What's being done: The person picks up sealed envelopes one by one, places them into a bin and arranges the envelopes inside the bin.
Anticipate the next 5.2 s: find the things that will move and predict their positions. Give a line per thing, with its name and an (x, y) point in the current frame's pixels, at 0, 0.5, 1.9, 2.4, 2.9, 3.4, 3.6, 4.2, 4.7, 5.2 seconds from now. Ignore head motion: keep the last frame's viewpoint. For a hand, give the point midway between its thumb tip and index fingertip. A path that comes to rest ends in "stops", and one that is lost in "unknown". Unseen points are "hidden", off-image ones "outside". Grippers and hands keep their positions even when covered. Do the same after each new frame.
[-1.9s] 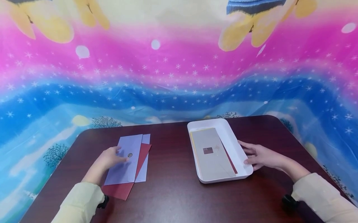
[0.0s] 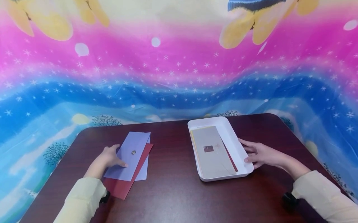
lavender envelope with round gold seal: (129, 155) (131, 155) (128, 143) (136, 139) (150, 140) (166, 142) (172, 141) (190, 143) (202, 144) (210, 148)
left hand: (123, 156) (124, 158) (115, 146) (124, 143) (139, 143) (155, 146) (161, 147) (178, 150) (191, 152) (199, 153)

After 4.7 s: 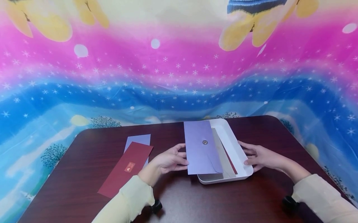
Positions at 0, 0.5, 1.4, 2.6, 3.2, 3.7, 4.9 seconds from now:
lavender envelope with round gold seal: (201, 146) (209, 150) (212, 152) stops
left hand: (190, 154) (198, 155) (196, 156) (155, 149) (139, 158) (128, 170) (126, 164)

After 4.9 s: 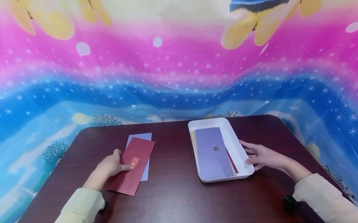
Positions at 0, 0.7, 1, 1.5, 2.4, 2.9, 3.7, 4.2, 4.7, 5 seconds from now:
dark red envelope with sticker: (132, 165) (133, 158) (135, 156) (143, 151) (168, 143) (185, 138) (204, 141) (211, 146) (212, 149) (212, 149)
left hand: (127, 162) (128, 156) (130, 153) (135, 147) (160, 140) (176, 137) (194, 141) (200, 145) (201, 144) (195, 140)

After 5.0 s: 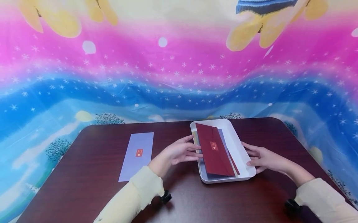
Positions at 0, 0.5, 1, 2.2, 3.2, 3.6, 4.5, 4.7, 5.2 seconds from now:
left hand: (197, 141) (185, 137) (162, 138) (136, 160) (129, 154) (128, 156) (132, 155) (133, 154) (134, 147)

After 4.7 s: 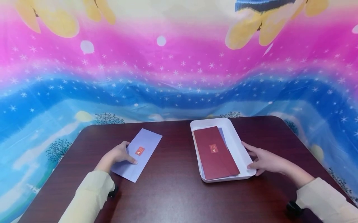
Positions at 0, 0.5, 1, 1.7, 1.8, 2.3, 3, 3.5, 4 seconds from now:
lavender envelope with red sticker: (137, 154) (139, 152) (144, 149) (165, 144) (168, 144) (183, 140) (205, 144) (214, 148) hidden
left hand: (133, 154) (133, 146) (138, 144) (157, 140) (160, 140) (172, 139) (194, 144) (203, 146) unknown

